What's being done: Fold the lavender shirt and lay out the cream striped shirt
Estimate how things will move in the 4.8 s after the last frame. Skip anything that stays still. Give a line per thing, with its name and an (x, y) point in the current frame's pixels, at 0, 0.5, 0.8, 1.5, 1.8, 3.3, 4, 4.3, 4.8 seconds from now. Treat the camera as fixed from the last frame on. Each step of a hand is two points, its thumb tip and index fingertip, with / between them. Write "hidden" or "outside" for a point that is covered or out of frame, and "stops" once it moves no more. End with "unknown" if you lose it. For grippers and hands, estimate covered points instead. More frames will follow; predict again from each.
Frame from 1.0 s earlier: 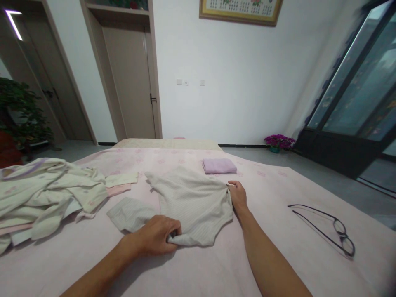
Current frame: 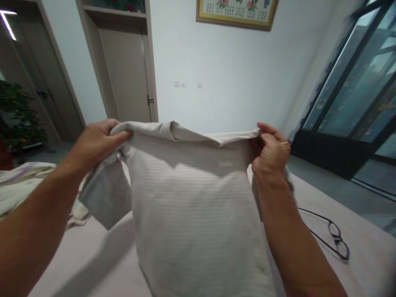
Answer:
cream striped long-sleeve shirt: (195, 210) (185, 217) (186, 216) (185, 215) (184, 214) (180, 218) stops
right hand: (258, 135)/(258, 127) (226, 183)/(226, 176) (231, 190)/(233, 188) (245, 186)/(240, 186) (223, 176)/(222, 172) (207, 186)/(207, 191) (208, 186)/(208, 191) (207, 186)/(208, 190) (207, 187)/(205, 187)

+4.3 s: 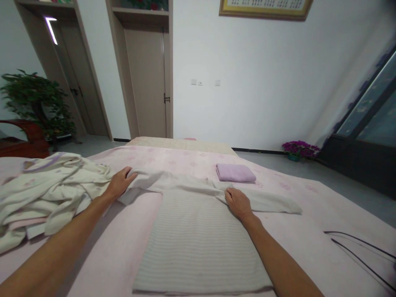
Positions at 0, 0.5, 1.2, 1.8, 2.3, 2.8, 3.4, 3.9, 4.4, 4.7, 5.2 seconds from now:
cream striped long-sleeve shirt: (197, 224) (194, 224) (194, 224) (200, 232) (193, 227) (193, 224) (195, 225) (196, 225) (196, 228) (194, 231) (193, 231)
right hand: (227, 192)/(227, 197) (227, 193)/(225, 193) (248, 274)/(226, 262) (219, 197)/(213, 195) (213, 181)/(213, 181) (219, 178)/(215, 175) (279, 194)/(284, 197) (282, 190)/(285, 188) (232, 201)/(233, 191) (235, 201)/(237, 192) (227, 251)/(218, 238)

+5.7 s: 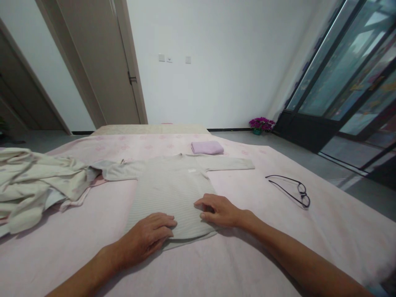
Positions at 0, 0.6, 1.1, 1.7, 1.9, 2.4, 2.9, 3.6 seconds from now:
left hand: (164, 236)/(174, 239) (169, 260)/(185, 233) (169, 238)/(180, 217) (162, 224)/(173, 209) (156, 212)/(164, 199) (102, 171)/(97, 162) (104, 155)/(93, 144) (106, 163)/(102, 151)
right hand: (202, 216)/(197, 208) (199, 224)/(189, 208) (177, 189)/(176, 179) (178, 185)/(176, 177) stops

